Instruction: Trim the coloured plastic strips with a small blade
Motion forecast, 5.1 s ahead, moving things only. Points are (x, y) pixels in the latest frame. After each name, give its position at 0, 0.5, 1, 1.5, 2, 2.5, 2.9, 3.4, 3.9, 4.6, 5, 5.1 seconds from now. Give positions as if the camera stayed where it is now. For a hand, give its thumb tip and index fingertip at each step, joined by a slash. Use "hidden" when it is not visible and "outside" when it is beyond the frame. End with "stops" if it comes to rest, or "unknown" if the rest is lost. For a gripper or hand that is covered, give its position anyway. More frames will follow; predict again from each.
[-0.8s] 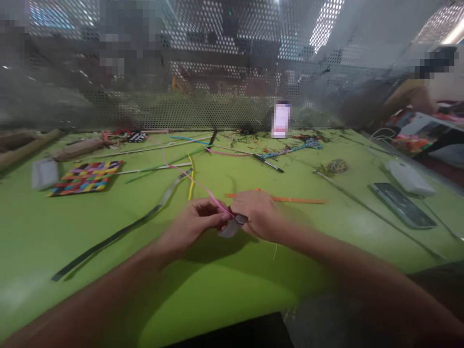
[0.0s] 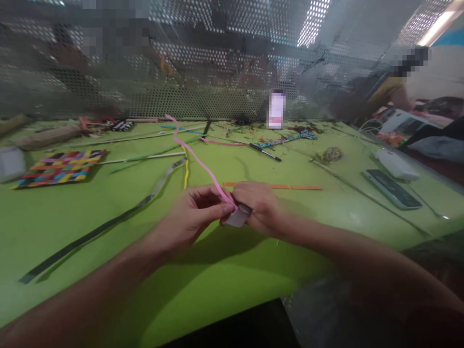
pink plastic strip: (196, 158) (200, 159) (193, 162) (189, 161) (189, 161) (192, 159) (190, 160) (187, 164) (183, 165) (178, 166) stops

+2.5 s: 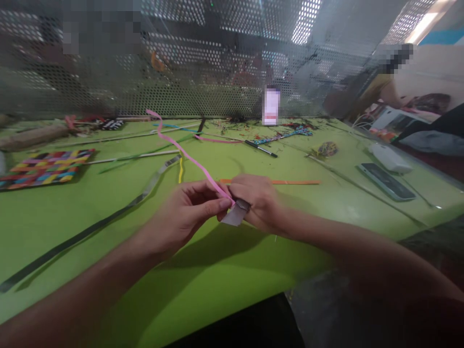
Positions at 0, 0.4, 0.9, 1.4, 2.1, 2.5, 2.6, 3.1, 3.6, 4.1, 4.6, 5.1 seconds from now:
pink plastic strip: (186, 155) (183, 155) (182, 159) (178, 161) (173, 162) (173, 162) (173, 162) (169, 157) (165, 159) (158, 167) (135, 189) (174, 144)
utility knife with red and black handle: (243, 206) (243, 206) (243, 206) (242, 205) (241, 204) (241, 204) (241, 204) (241, 204) (240, 204) (240, 203) (240, 203) (251, 183)
left hand: (238, 203)/(232, 201) (239, 202)/(234, 201) (238, 204)/(231, 204) (235, 202)/(232, 202) (238, 202)/(233, 202) (235, 202)/(231, 202) (235, 203)/(230, 203) (234, 203)/(231, 203) (234, 203)/(232, 203) (234, 202)/(232, 200) (233, 205)/(231, 203) (228, 189)/(224, 181)
right hand: (224, 196)/(230, 205) (226, 196)/(232, 206) (227, 195)/(235, 208) (226, 193)/(237, 207) (226, 195)/(236, 208) (225, 196)/(235, 208) (225, 196)/(234, 208) (227, 196)/(236, 209) (225, 196)/(234, 209) (226, 196)/(235, 209) (227, 196)/(233, 208) (230, 183)/(235, 188)

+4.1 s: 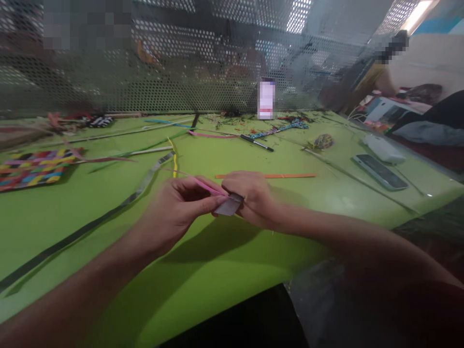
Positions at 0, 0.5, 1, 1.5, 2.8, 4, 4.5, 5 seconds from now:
pink plastic strip: (149, 163) (125, 187) (165, 140) (190, 150) (220, 155) (258, 168) (261, 185) (238, 203)
utility knife with red and black handle: (236, 198) (236, 198) (247, 177) (244, 182) (242, 173) hidden hidden hidden
left hand: (230, 197)/(228, 195) (229, 200)/(227, 198) (224, 184)/(220, 176) (223, 190)/(220, 177) (234, 196)/(222, 199) (239, 228)/(225, 230) (223, 249)/(210, 241) (186, 243)/(186, 238)
right hand: (222, 191)/(232, 204) (223, 191)/(230, 203) (226, 178)/(231, 183) (227, 186)/(226, 187) (233, 166)/(239, 169) unknown

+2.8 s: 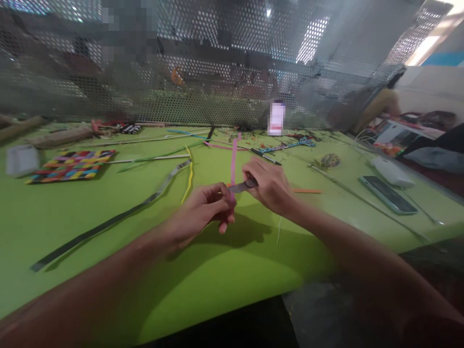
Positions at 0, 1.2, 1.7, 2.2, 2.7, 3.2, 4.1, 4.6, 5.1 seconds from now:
pink plastic strip: (233, 166) (275, 181) (278, 198) (249, 214) (253, 210) (253, 215) (201, 142) (218, 157) (208, 156)
orange plastic strip: (297, 190) (297, 190) (297, 190) (297, 190) (297, 190) (297, 190) (297, 190) (297, 190) (238, 151)
utility knife with red and black handle: (250, 184) hidden hidden hidden (343, 141) (337, 140) (260, 171) (248, 173) (207, 54)
left hand: (243, 204)/(231, 206) (245, 235)/(232, 235) (229, 253)/(217, 245) (194, 245)/(194, 241) (204, 247)/(202, 237) (206, 245)/(203, 239) (204, 176)/(199, 176) (202, 175)/(200, 174) (236, 197)/(240, 189)

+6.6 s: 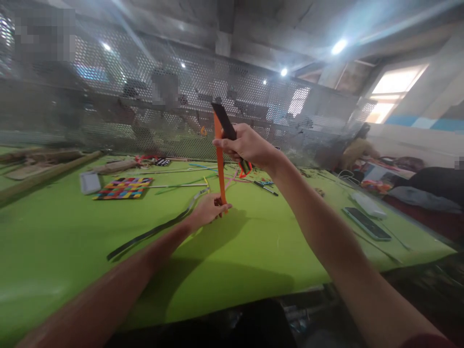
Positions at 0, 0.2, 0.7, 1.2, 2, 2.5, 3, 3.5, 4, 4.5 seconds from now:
orange plastic strip: (220, 163) (222, 165) (234, 164) (229, 176) (236, 180) (232, 171) (234, 175) (237, 180) (235, 180) (236, 185)
utility knife with red and black handle: (231, 134) (233, 135) (248, 128) (253, 176) (247, 212) stops
left hand: (234, 206)/(226, 209) (234, 206)/(225, 211) (238, 216)/(230, 217) (242, 206)/(237, 209) (246, 210)/(244, 216) stops
right hand: (209, 142)/(225, 144) (213, 142)/(228, 145) (228, 133)/(242, 134) (242, 179)/(253, 184) (236, 208)/(246, 216) stops

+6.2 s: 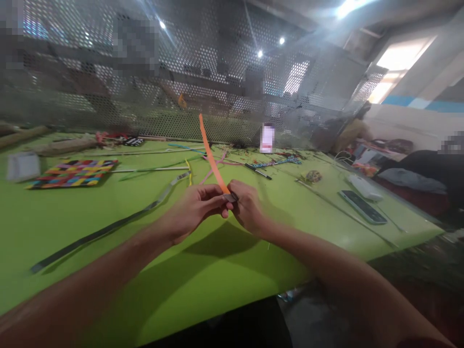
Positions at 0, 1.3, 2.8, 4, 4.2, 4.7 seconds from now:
orange plastic strip: (210, 156) (213, 158) (207, 161) (207, 166) (225, 182) (250, 209)
utility knife with red and black handle: (233, 198) (232, 200) (237, 187) (234, 187) (238, 179) (278, 145)
left hand: (237, 197)/(233, 202) (239, 197)/(234, 202) (232, 191)/(220, 198) (234, 200)/(223, 205) (237, 213)/(229, 220) (234, 274)/(224, 278)
right hand: (225, 194)/(233, 204) (225, 198)/(231, 206) (223, 186)/(224, 192) (225, 189)/(230, 192) (233, 182)/(234, 184) (278, 146)/(276, 148)

